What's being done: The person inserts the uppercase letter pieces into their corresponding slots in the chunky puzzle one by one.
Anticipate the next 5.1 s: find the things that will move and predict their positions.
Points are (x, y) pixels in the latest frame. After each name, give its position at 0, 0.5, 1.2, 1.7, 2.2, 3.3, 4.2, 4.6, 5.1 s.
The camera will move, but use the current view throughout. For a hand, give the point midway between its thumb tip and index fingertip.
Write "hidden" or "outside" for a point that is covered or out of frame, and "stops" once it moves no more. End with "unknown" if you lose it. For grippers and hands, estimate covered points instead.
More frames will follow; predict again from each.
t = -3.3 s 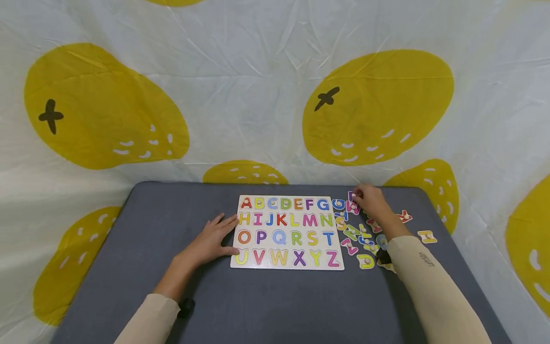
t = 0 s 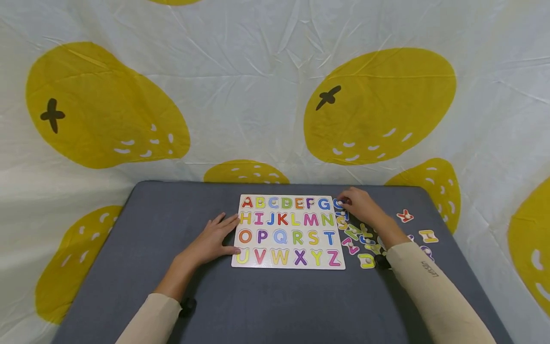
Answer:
blue letter G piece: (339, 204) (338, 203) (332, 203) (325, 202) stops
right hand: (344, 204) (345, 203) (338, 203) (330, 204) (328, 205) (339, 203) (380, 208) (398, 211) (415, 221)

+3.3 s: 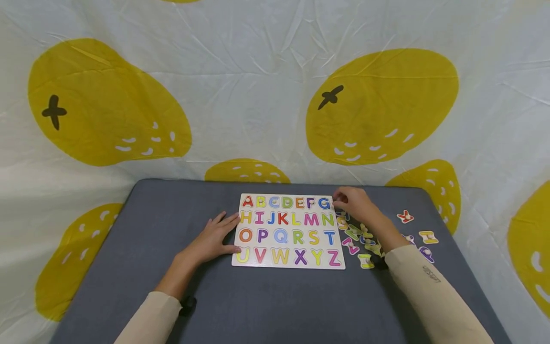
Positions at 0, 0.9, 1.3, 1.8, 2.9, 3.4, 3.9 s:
yellow letter H piece: (428, 237) hidden hidden hidden (426, 236) (423, 231) (401, 220)
right hand: (340, 203) (380, 208) (398, 211) (416, 221) (436, 239) (432, 233) (409, 224)

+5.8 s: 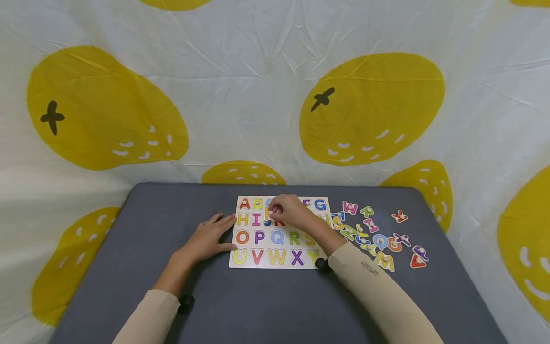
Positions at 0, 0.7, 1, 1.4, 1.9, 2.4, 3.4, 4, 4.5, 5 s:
yellow letter H piece: (269, 214) (244, 218) stops
pink letter I piece: (371, 226) (371, 226) (371, 226) (371, 226) (371, 226) (371, 226) (370, 225) (368, 223) (343, 221) (310, 217)
right hand: (274, 215) (251, 218) (247, 219) (245, 218) (263, 209) (299, 210) (376, 227) (374, 225) (351, 221) (315, 217)

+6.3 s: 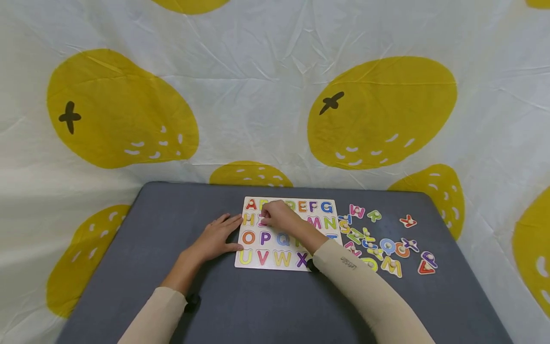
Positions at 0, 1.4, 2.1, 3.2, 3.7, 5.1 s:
blue letter J piece: (369, 244) hidden hidden (366, 242) (351, 231) (281, 222)
right hand: (267, 221) (308, 213) (360, 234) (374, 246) (358, 235) (286, 221)

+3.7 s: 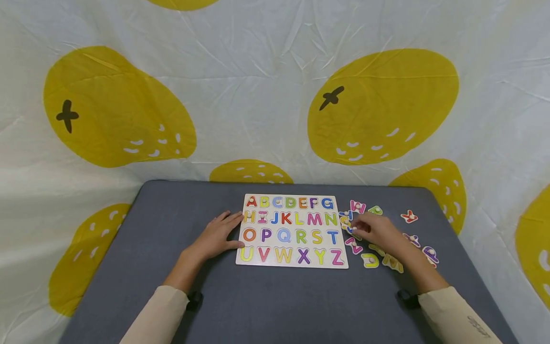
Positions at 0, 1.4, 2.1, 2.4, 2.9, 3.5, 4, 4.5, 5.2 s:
blue letter J piece: (352, 227) (282, 219) (275, 219) stops
right hand: (359, 232) (286, 219) (279, 219) (279, 219) (279, 219) (291, 214) (328, 214) (381, 215) (412, 216)

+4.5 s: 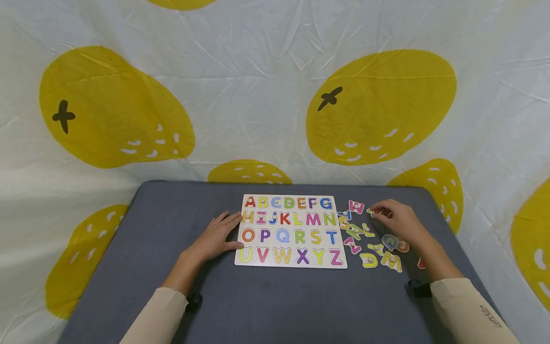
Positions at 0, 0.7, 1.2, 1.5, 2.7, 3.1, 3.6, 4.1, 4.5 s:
red letter K piece: (407, 217) (406, 217) (406, 217) (403, 216) (338, 219) (314, 218) (289, 218) (284, 219) (284, 219)
right hand: (379, 214) (409, 216) (414, 219) (411, 217) (344, 221) (318, 219) (294, 219) (286, 219) (286, 220)

